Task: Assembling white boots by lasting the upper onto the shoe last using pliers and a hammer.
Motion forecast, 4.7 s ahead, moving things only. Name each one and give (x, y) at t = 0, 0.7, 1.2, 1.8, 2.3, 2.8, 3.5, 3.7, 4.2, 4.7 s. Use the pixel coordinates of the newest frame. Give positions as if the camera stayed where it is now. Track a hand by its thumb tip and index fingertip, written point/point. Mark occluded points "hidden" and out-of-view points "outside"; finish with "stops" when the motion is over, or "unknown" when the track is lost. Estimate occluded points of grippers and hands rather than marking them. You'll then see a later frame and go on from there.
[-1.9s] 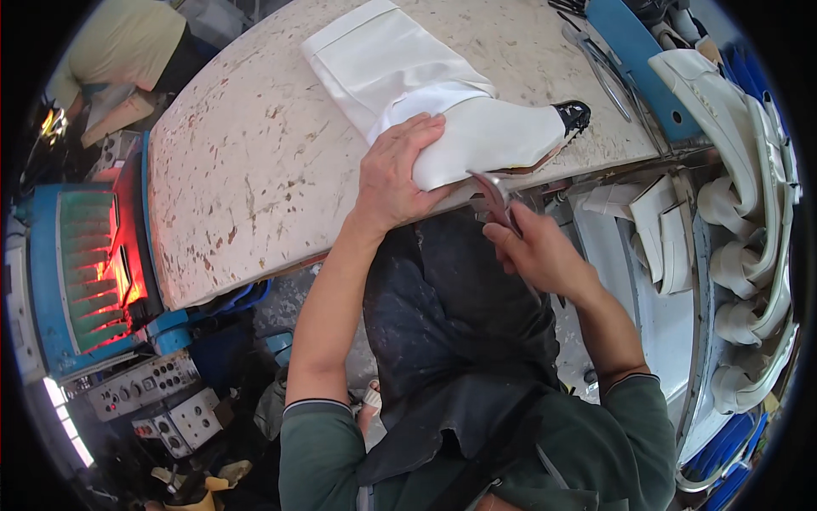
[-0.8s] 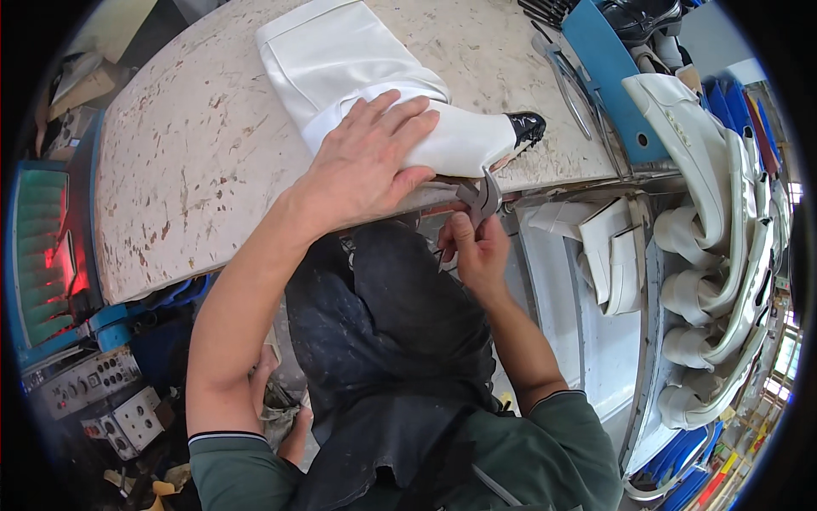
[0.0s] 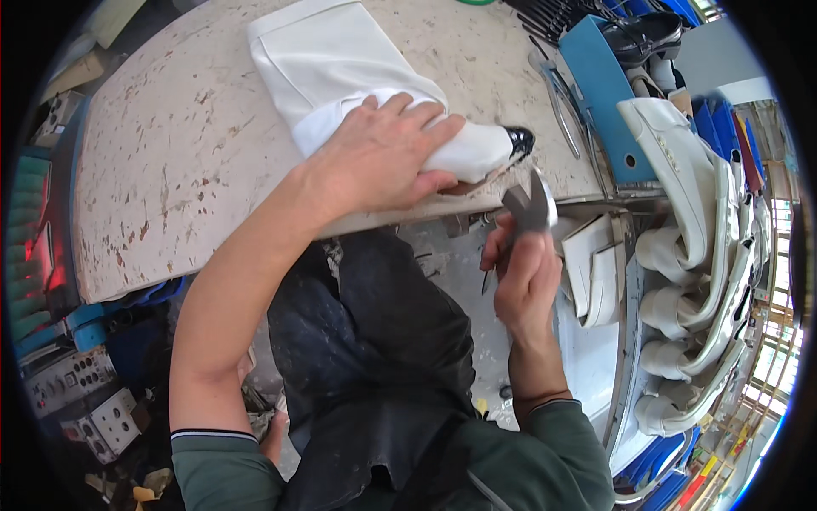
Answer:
white boot with black toe cap: (368, 102) (385, 91) (381, 86) (354, 186) (348, 313) (342, 307) (339, 311) (337, 307) (334, 304) (329, 319)
metal lasting pliers with hammer head: (526, 217) (539, 223) (514, 206) (513, 216) (432, 358) (380, 347) (393, 346) (374, 344) (363, 339) (410, 376)
left hand: (437, 176)/(458, 116) (430, 173)/(462, 115) (435, 181)/(459, 114) (345, 261)/(336, 173) (343, 342)/(348, 311) (322, 339)/(344, 313) (308, 316)/(343, 311) (308, 312)/(341, 305) (310, 309)/(339, 304) (307, 323)/(329, 316)
right hand: (514, 225)/(492, 216) (519, 216)/(488, 221) (491, 201)/(474, 209) (494, 240)/(492, 221) (422, 377)/(430, 371) (379, 342)/(391, 373) (390, 361)/(401, 365) (384, 361)/(400, 355) (366, 360)/(383, 353) (408, 395)/(421, 386)

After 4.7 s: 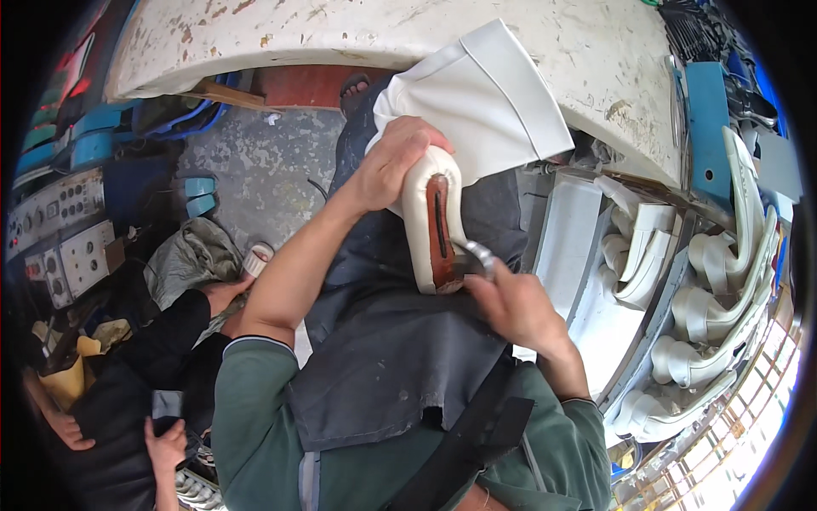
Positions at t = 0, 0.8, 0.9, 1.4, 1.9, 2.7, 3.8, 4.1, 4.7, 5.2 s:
white boot with black toe cap: (444, 156) (729, 452) (723, 427) (700, 318) (703, 289) (737, 391) (621, 312) (610, 306) (627, 302) (637, 320)
metal lasting pliers with hammer head: (480, 261) (696, 253) (697, 259) (609, 180) (536, 249) (641, 76) stops
left hand: (424, 146)/(439, 156) (549, 273)/(557, 152) (552, 273)/(556, 148) (507, 217)/(502, 126) (530, 243)/(514, 119) (507, 218)/(520, 157) (587, 334)/(589, 326) (583, 310)/(582, 315) (634, 293)/(626, 297) (518, 130)/(525, 122)
right hand: (477, 278)/(486, 275) (749, 316)/(762, 280) (747, 323)/(762, 285) (629, 177)/(599, 186) (522, 278)/(514, 262) (540, 212)/(544, 159) (570, 343)/(567, 314) (566, 343)/(569, 325) (594, 302)/(597, 305) (552, 225)/(565, 213)

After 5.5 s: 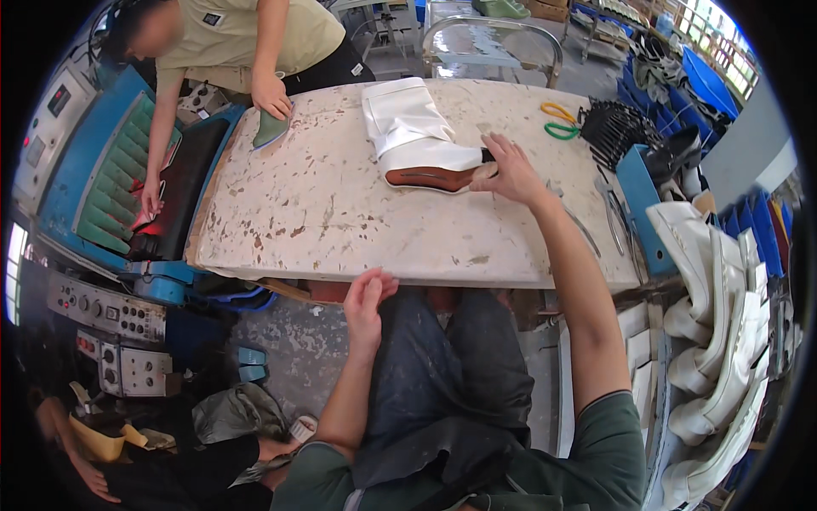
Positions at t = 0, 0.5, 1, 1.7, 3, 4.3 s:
white boot with black toe cap: (419, 143) (393, 251) (423, 344) (434, 335) (420, 326) (412, 246)
metal lasting pliers with hammer head: (572, 217) (572, 217) (572, 217) (563, 208) (466, 365) (513, 322)
left hand: (371, 281)/(378, 271) (309, 264)/(311, 239) (439, 373)/(445, 339) (439, 382)/(428, 343) (438, 362)/(431, 330) (430, 366)/(389, 306)
right hand: (475, 178)/(487, 139) (464, 302)/(457, 288) (459, 396)/(468, 363) (553, 217)/(574, 209) (457, 381)/(471, 378) (499, 345)/(487, 313)

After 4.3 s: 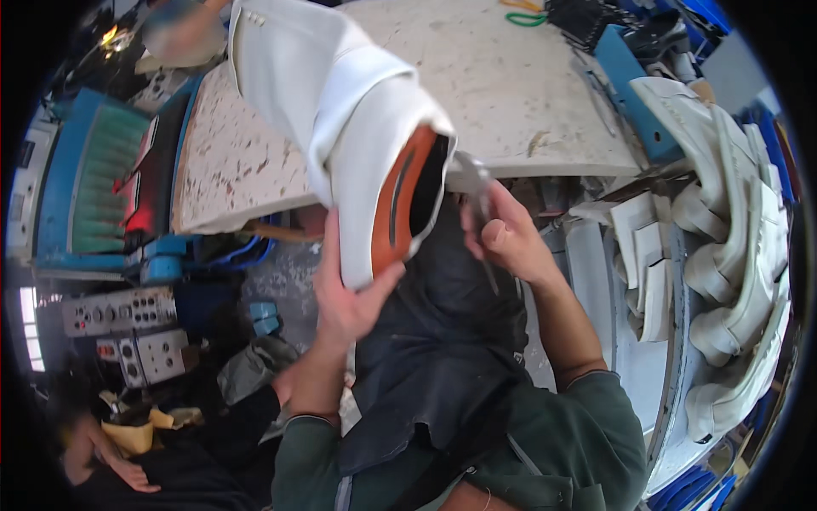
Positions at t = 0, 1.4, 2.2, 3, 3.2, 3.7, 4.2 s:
white boot with black toe cap: (357, 141) (497, 108) (495, 88) (481, 86) (479, 83) (493, 70) (434, 104)
metal lasting pliers with hammer head: (477, 198) (496, 180) (582, 149) (513, 107) (511, 122) (542, 169) (553, 162)
left hand: (397, 267)/(340, 206) (477, 167)/(476, 130) (491, 129)/(489, 101) (466, 142)/(468, 105) (464, 151)/(473, 104) (489, 111)/(469, 71) (416, 143)/(403, 124)
right hand: (467, 230)/(455, 198) (484, 208)/(495, 192) (571, 165)/(553, 169) (512, 142)/(507, 158) (499, 151)/(493, 164) (494, 185)/(523, 161) (538, 174)/(531, 173)

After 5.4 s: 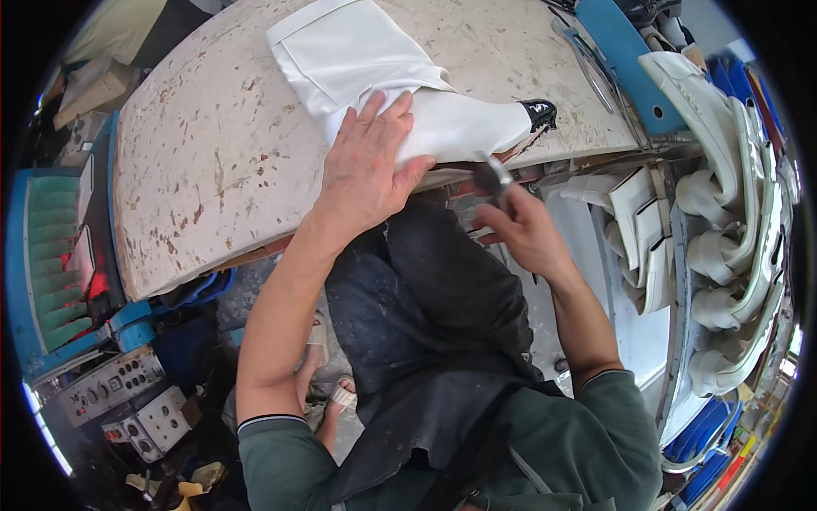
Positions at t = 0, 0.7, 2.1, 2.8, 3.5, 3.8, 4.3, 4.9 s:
white boot with black toe cap: (402, 96) (412, 87) (413, 81) (402, 157) (420, 263) (413, 262) stops
metal lasting pliers with hammer head: (498, 188) (509, 173) (572, 151) (557, 202) (471, 304) (439, 303) (425, 309) (421, 309)
left hand: (429, 163)/(412, 120) (461, 149)/(455, 96) (467, 141)/(487, 83) (387, 225)/(373, 138) (418, 316)/(412, 272) (415, 319)/(408, 268) (407, 328)/(409, 264) (385, 276)/(416, 262)
right hand: (473, 205)/(475, 198) (480, 183)/(475, 178) (547, 163)/(522, 169) (533, 217)/(522, 180) (480, 282)/(472, 308) (444, 293)/(445, 312) (441, 313)/(463, 309) (443, 322)/(453, 305)

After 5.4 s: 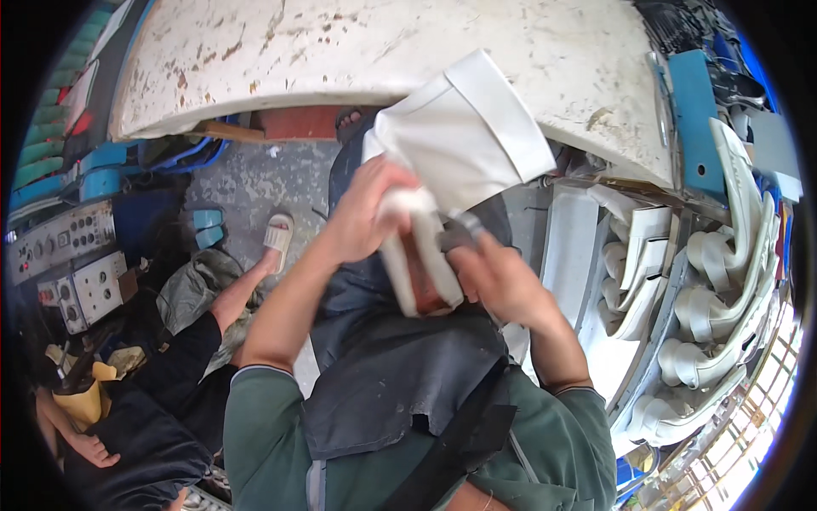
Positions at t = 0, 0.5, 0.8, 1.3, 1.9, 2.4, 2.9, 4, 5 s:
white boot with black toe cap: (434, 185) (435, 233) (526, 261) (452, 206) (474, 236) (439, 246) (455, 248) (564, 285) (570, 308)
metal lasting pliers with hammer head: (465, 236) (648, 226) (692, 273) (568, 186) (531, 280) (558, 170) (587, 63) stops
left hand: (406, 229)/(406, 193) (476, 253)/(463, 184) (555, 298)/(545, 188) (508, 238)/(477, 169) (511, 291)/(482, 187) (446, 298)/(437, 193) (469, 311)/(465, 225) (401, 342)/(395, 298) (581, 373)/(592, 327)
right hand: (467, 248)/(470, 259) (711, 224)/(690, 198) (749, 333)/(753, 302) (617, 151)/(602, 156) (525, 306)/(505, 306) (547, 177)/(546, 176) (536, 277)/(502, 219) (672, 230)/(652, 203) (542, 343)/(597, 313)

